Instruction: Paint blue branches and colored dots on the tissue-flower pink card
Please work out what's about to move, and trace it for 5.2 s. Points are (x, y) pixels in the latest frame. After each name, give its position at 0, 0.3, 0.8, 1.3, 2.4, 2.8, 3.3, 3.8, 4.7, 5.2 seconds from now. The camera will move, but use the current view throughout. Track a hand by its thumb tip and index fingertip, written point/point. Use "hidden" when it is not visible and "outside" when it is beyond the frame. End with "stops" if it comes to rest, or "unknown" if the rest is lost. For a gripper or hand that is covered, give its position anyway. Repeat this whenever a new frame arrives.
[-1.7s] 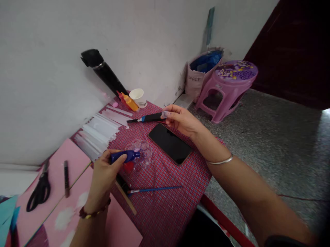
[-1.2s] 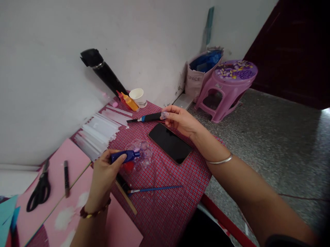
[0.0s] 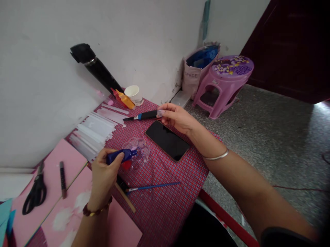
blue paint bottle: (121, 156) (123, 154) (115, 156) (119, 152) (126, 146) (127, 146) (128, 146) (128, 146) (126, 146) (121, 151)
small blue-stained nozzle cap: (160, 113) (161, 113) (138, 131) hidden hidden hidden hidden hidden hidden hidden
left hand: (122, 153)/(118, 155) (125, 152)/(120, 154) (114, 152)/(114, 153) (124, 154)/(122, 151) (125, 151)/(127, 146) (124, 151)/(127, 146) (122, 151)/(127, 147) (122, 152)/(128, 147) (121, 151)/(122, 139) (122, 151)/(122, 144)
right hand: (158, 113)/(160, 111) (159, 109)/(158, 111) (138, 135)/(133, 133) (127, 160)/(127, 154) (127, 152)/(129, 150) (127, 153)/(126, 150) (127, 152)/(126, 150) (127, 152)/(126, 150) (125, 153)/(122, 147) (125, 155)/(126, 151)

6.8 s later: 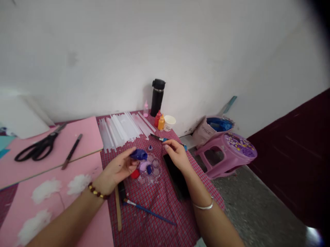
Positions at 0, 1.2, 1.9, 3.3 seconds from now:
blue paint bottle: hidden (91, 195) outside outside
small blue-stained nozzle cap: (151, 148) hidden (118, 241) outside
right hand: (165, 146)/(163, 146) (146, 145)/(148, 144) outside unknown

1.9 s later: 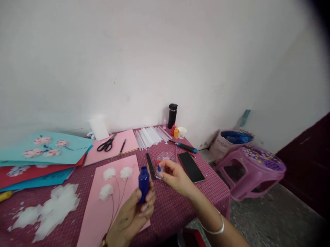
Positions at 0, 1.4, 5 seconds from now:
blue paint bottle: (144, 185) (150, 191) (165, 126)
left hand: (145, 191)/(151, 189) (148, 201)/(155, 202) unknown
right hand: (156, 174)/(159, 172) (156, 178)/(154, 173) (166, 124)/(167, 123)

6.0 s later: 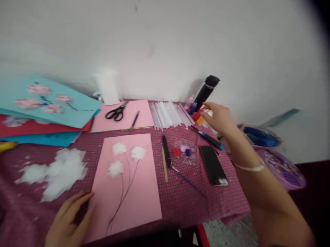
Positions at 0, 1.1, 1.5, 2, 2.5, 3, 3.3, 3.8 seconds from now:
thin blue paintbrush: (187, 180) (190, 177) (196, 180) (184, 176) (184, 170) (187, 178) (191, 180) (191, 183)
pink card with white tissue flowers: (126, 180) (127, 169) (132, 162) (132, 161) (132, 163) (132, 160) stops
left hand: (89, 210)/(88, 199) (103, 176)/(103, 166) (110, 167)/(111, 159) (106, 166)/(106, 157) (105, 167)/(105, 158) (104, 167)/(103, 159) (105, 167)/(102, 158) (95, 164)/(84, 154)
right hand: (200, 113)/(200, 105) (193, 184)/(189, 176) (197, 182)/(193, 179) (182, 179)/(178, 176) (188, 172)/(180, 170) (193, 178)/(183, 177) (198, 183)/(188, 179) (196, 186)/(191, 182)

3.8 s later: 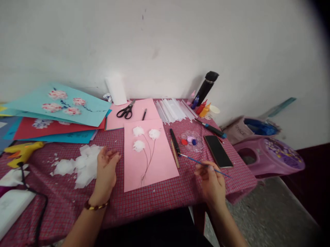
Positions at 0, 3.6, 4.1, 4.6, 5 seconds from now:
thin blue paintbrush: (203, 165) (214, 137) (218, 136) (219, 137) (191, 135)
right hand: (208, 166)/(203, 164) (212, 136)/(209, 137) (223, 133)/(221, 137) (220, 134)/(221, 138) (194, 130)/(192, 134)

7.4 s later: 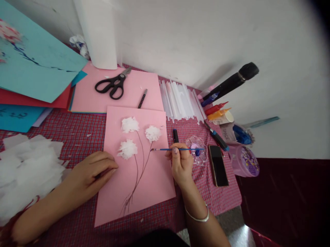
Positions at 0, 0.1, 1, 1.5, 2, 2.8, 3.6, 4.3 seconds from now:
thin blue paintbrush: (178, 150) (178, 148) (178, 150) (179, 148) (181, 150) (180, 147) (183, 162) (180, 149)
left hand: (112, 169)/(117, 169) (112, 169)/(117, 169) (112, 170)/(116, 169) (112, 169)/(117, 169) (112, 169)/(117, 169) (113, 169)/(117, 169) (106, 158)/(105, 158) (106, 158)/(105, 160)
right hand: (174, 148)/(170, 150) (174, 148)/(171, 149) (174, 148)/(170, 151) (175, 147)/(172, 148) (177, 148)/(173, 149) (180, 146)/(175, 147) (184, 162)/(180, 160) (173, 149)/(169, 147)

